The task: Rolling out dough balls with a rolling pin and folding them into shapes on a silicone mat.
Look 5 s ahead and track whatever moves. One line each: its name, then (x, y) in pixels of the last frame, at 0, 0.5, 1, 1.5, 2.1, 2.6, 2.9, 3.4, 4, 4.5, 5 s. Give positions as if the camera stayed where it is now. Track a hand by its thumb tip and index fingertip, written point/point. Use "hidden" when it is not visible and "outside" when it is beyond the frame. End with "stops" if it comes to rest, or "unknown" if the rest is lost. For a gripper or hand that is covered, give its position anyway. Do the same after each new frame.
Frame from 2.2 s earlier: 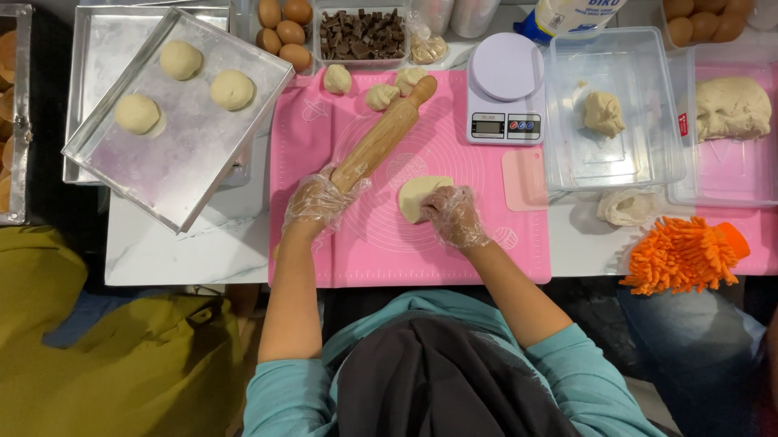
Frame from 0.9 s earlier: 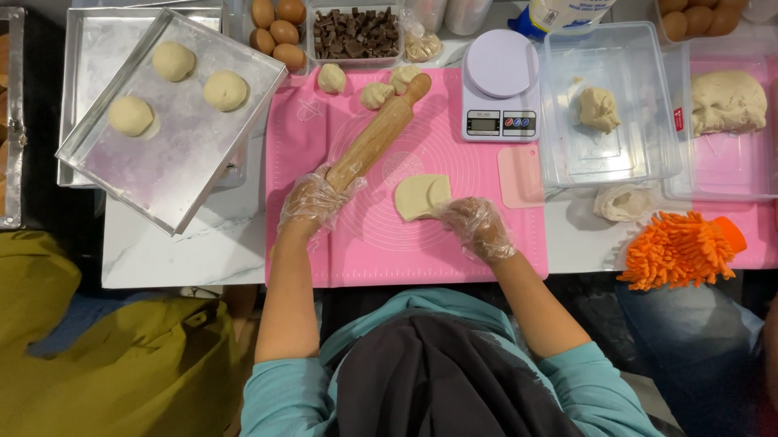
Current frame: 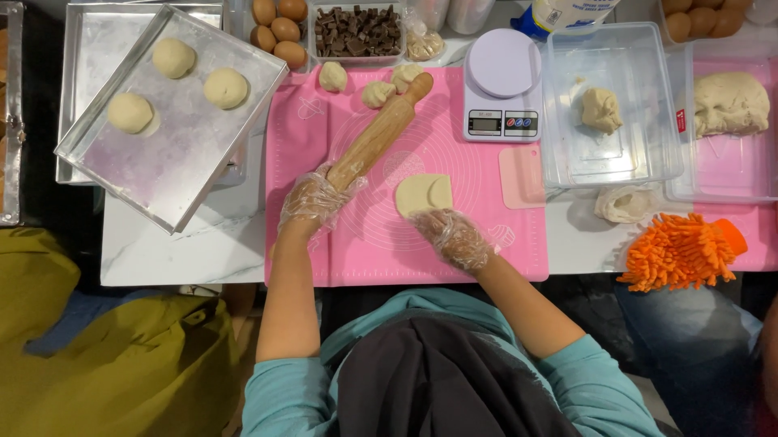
wooden rolling pin: (354, 163) (354, 164) (355, 163) (355, 162) (354, 164) (388, 187) (403, 213) (405, 208) (405, 202) (404, 224) (405, 195)
left hand: (369, 194)/(343, 168) (371, 197)/(345, 172) (372, 196)/(346, 174) (370, 199)/(346, 174) (369, 199)/(345, 167) (388, 225)/(368, 182) (405, 224)/(390, 191) (395, 212)/(388, 193) (391, 190)/(377, 182) (399, 235)/(384, 216) (395, 190)/(382, 176)
right hand: (423, 232)/(413, 223) (455, 230)/(454, 213) (406, 254)/(414, 207) (414, 234)/(426, 199) (419, 229)/(435, 187) (492, 175)/(504, 147) (463, 203)/(475, 185) (454, 202)/(468, 202) (461, 181)/(472, 186) (465, 240)/(469, 205) (458, 177)/(473, 178)

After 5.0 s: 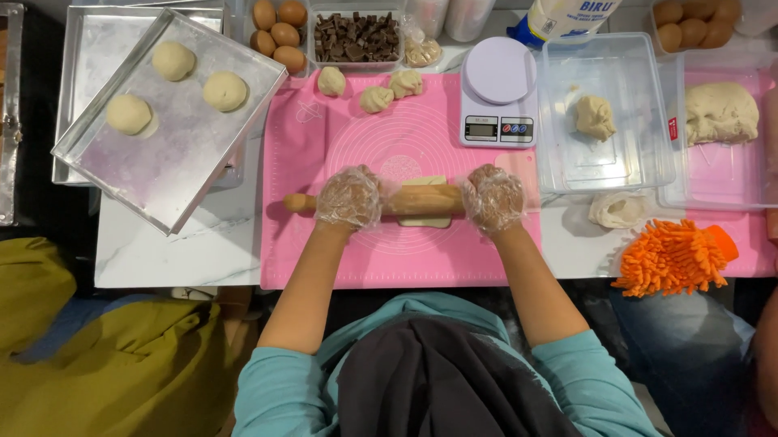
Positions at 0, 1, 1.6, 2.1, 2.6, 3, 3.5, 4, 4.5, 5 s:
wooden rolling pin: (402, 200) (404, 180) (405, 211) (406, 175) (404, 200) (406, 222) (371, 173) (362, 172) stops
left hand: (392, 195)/(379, 181) (375, 157)/(364, 150) (390, 209)/(374, 193) (386, 158)/(370, 159) (388, 203)/(378, 186) (383, 238)/(378, 203) (362, 193)/(344, 174) (357, 194)/(340, 173) (352, 192)/(342, 175) (357, 197)/(346, 177)
right hand: (455, 182)/(470, 184) (467, 146)/(475, 147) (461, 213)/(474, 192) (470, 145)/(478, 149) (460, 205)/(471, 181) (455, 239)/(478, 216) (458, 179)/(456, 167) (427, 187)/(426, 176) (456, 190)/(447, 177) (456, 221)/(446, 187)

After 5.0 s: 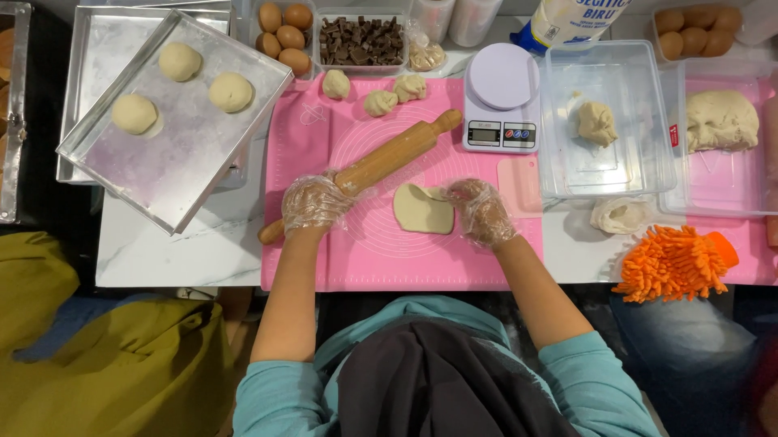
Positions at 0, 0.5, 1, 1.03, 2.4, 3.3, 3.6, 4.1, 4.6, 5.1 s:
wooden rolling pin: (361, 175) (361, 177) (363, 175) (363, 175) (400, 198) (401, 218) (401, 198) (399, 183) (400, 221) (360, 185)
left hand: (357, 198)/(346, 178) (361, 202)/(350, 179) (365, 207)/(354, 180) (365, 208)/(355, 180) (384, 214)/(374, 182) (376, 232)/(372, 203) (380, 214)/(373, 187) (375, 175)/(370, 170) (376, 231)/(368, 207) (369, 227)/(350, 200)
right hand: (457, 222)/(446, 189) (419, 228)/(403, 182) (428, 235)/(427, 177) (426, 238)/(426, 181) (462, 192)/(472, 179) (462, 243)/(473, 207) (455, 213)/(472, 192) (465, 191)/(470, 167) (465, 240)/(474, 212) (450, 212)/(460, 185)

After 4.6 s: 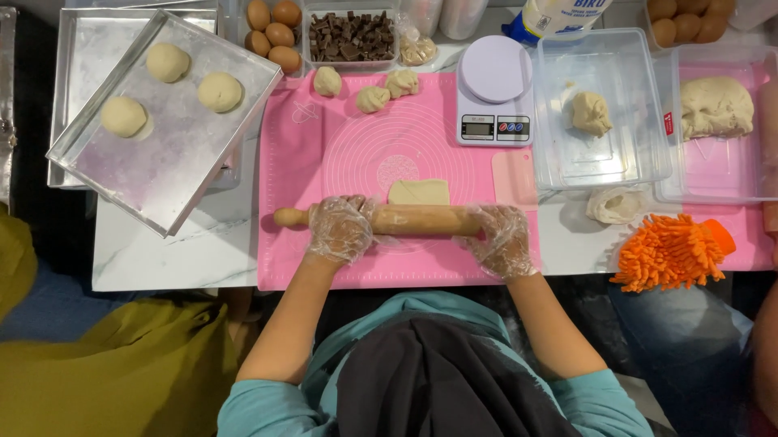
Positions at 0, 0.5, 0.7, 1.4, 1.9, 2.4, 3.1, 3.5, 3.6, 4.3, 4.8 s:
wooden rolling pin: (395, 220) (354, 185) (344, 181) (342, 179) (333, 170) stops
left hand: (372, 230)/(364, 206) (365, 227)/(345, 200) (358, 215)/(335, 191) (346, 200)/(321, 186) (368, 199)/(373, 184) (399, 194)/(396, 190) (401, 183)/(398, 187) (404, 181)/(390, 186) (404, 182)/(388, 185) (407, 185)/(399, 187) (396, 229)/(398, 210)
right hand: (462, 236)/(469, 209) (446, 209)/(455, 182) (421, 226)/(433, 185) (426, 215)/(425, 197) (439, 214)/(446, 179) (435, 209)/(440, 180) (397, 244)/(397, 236) (392, 223)/(400, 213) (393, 222)/(402, 213) (402, 215)/(408, 205) (440, 198)/(432, 184)

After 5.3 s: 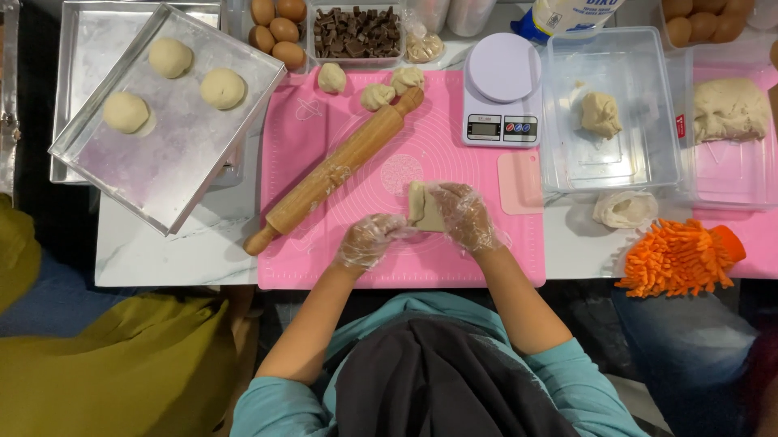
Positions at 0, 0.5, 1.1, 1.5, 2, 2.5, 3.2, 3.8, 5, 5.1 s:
wooden rolling pin: (334, 169) (334, 169) (334, 169) (334, 169) (335, 171) (395, 186) (393, 201) (391, 222) (397, 186) (395, 182)
left hand: (394, 234)/(398, 219) (408, 232)/(413, 221) (425, 222)/(424, 186) (392, 208)/(380, 167) (360, 186)/(329, 145) (411, 208)/(411, 169) (383, 227)/(382, 188) (383, 234)/(378, 213) (384, 151)/(371, 157) (383, 147)/(369, 153)
right hand: (432, 191)/(431, 186) (446, 215)/(443, 211) (445, 215)/(452, 188) (423, 231)/(433, 193) (404, 235)/(414, 190) (452, 173)/(470, 181) (454, 216)/(458, 189) (454, 235)/(462, 217) (458, 154)/(465, 159) (459, 151)/(464, 157)

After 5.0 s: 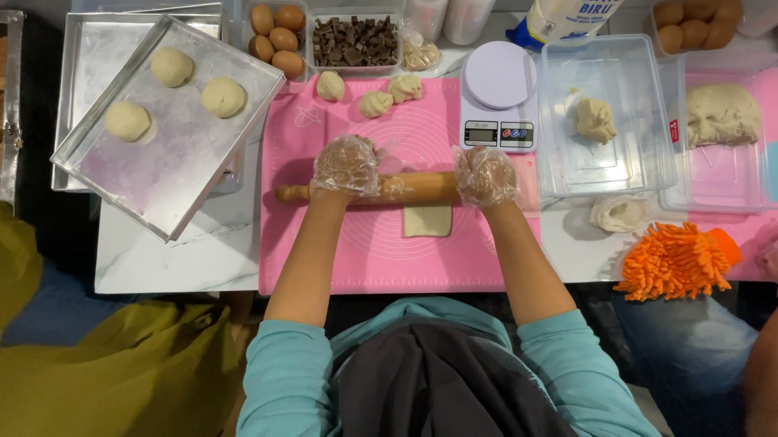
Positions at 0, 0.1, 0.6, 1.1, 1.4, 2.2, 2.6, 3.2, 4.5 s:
wooden rolling pin: (395, 189) (394, 185) (396, 203) (397, 220) (396, 226) (392, 226) (394, 197) (394, 193) (395, 223)
left hand: (383, 155)/(370, 161) (382, 150)/(368, 157) (391, 193)/(374, 190) (392, 229)/(376, 212) (387, 239)/(379, 210) (384, 225)/(373, 209) (380, 174)/(372, 170) (382, 157)/(376, 156) (394, 244)/(385, 208)
right hand: (456, 157)/(463, 162) (457, 154)/(462, 160) (458, 182)/(468, 193) (458, 236)/(469, 211) (452, 245)/(468, 219) (447, 224)/(462, 207) (458, 169)/(468, 173) (464, 175)/(471, 172) (465, 230)/(490, 204)

